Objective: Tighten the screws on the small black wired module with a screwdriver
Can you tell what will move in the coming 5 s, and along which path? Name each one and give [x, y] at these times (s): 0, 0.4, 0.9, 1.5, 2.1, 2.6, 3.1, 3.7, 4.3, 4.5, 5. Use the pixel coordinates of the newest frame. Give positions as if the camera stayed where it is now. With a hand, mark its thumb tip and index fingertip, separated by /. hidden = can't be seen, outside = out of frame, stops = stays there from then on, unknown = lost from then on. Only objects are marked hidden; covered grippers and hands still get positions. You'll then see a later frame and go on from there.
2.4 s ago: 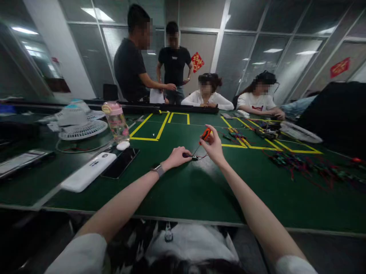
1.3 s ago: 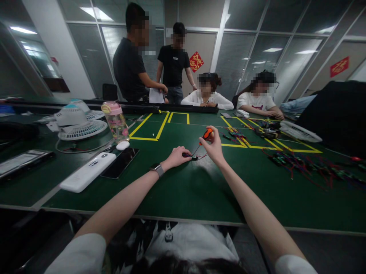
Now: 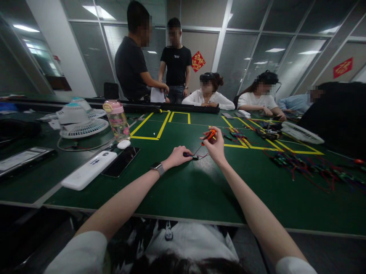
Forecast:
right hand: [203, 140]/[208, 130] [204, 137]/[208, 128] [205, 135]/[209, 129] [205, 135]/[209, 130] [204, 134]/[207, 129] [209, 132]/[209, 128] stops

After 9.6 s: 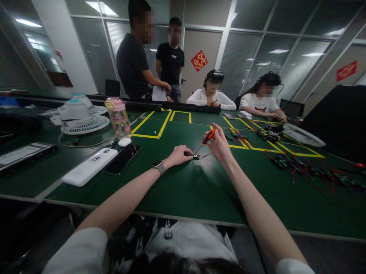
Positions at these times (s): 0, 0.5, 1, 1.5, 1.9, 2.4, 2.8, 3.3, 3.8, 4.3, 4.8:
right hand: [215, 128]/[212, 126] [213, 129]/[211, 127] [213, 130]/[212, 130] [215, 129]/[214, 131] [216, 128]/[214, 130] [215, 128]/[213, 128] [216, 129]/[215, 132] [218, 128]/[215, 132] [214, 129]/[209, 131] [212, 130]/[207, 130] [202, 135]/[203, 135]

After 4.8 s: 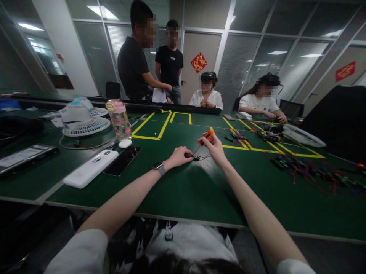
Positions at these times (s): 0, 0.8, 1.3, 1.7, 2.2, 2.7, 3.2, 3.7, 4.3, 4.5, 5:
orange and black screwdriver: [203, 142] [207, 142] [206, 142] [206, 142] [207, 141] [208, 141] [211, 141] [225, 136] [201, 154] stops
right hand: [202, 137]/[203, 136] [206, 135]/[209, 137] [204, 135]/[208, 138] [205, 135]/[208, 138] [207, 133]/[211, 137] [209, 134]/[212, 137] [212, 133]/[214, 138] [218, 134]/[218, 134] [198, 161]/[200, 158] stops

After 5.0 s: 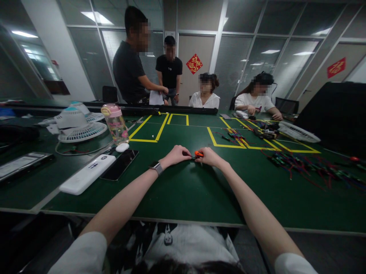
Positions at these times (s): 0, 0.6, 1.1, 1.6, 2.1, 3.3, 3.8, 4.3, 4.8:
orange and black screwdriver: [198, 155] [204, 148] [196, 153] [194, 150] [189, 148] [181, 145] [182, 146] stops
small black wired module: [193, 158] [194, 157] [192, 157] [191, 157] [191, 157] [225, 160] [258, 159] [263, 157] [267, 158]
left hand: [191, 158]/[192, 158] [191, 152]/[191, 154] [191, 152]/[191, 155] [198, 154]/[198, 151] [182, 140]/[181, 138] [170, 136]/[172, 136] [172, 137]/[173, 137] stops
right hand: [196, 161]/[198, 159] [198, 157]/[198, 148] [194, 159]/[195, 156] [193, 158]/[193, 154] [193, 159]/[193, 156] [225, 162]/[226, 161] [257, 160]/[259, 161] [262, 159]/[265, 161] [265, 160]/[270, 161]

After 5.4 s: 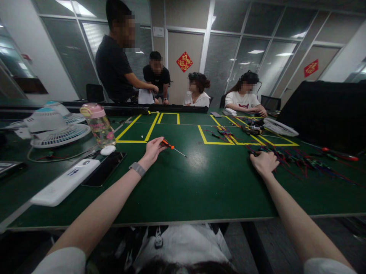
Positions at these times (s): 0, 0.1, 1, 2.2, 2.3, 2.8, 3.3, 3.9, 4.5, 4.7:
orange and black screwdriver: [173, 148] [173, 148] [174, 149] [172, 144] [172, 144] [172, 145] [172, 145] [173, 146] [176, 147] [184, 152]
small black wired module: hidden hidden [218, 136] [186, 160] [184, 162] stops
small black wired module: hidden hidden hidden [201, 151] [200, 152] [200, 156] [208, 148] [212, 138] [212, 136] [212, 134]
left hand: [162, 138]/[164, 138] [162, 138]/[164, 138] [163, 140]/[165, 140] [160, 138]/[161, 137] [160, 137]/[162, 137] [160, 138]/[162, 137] [160, 138]/[162, 138] [162, 138]/[163, 138] [164, 137]/[166, 137] [175, 138]/[177, 138]
right hand: [251, 154]/[255, 155] [251, 152]/[256, 154] [216, 138]/[215, 136] [187, 162]/[183, 161] [185, 164]/[180, 164] [200, 150]/[199, 150] [212, 141]/[210, 141] [212, 140]/[211, 140] [207, 128]/[206, 130] [188, 139]/[187, 147]

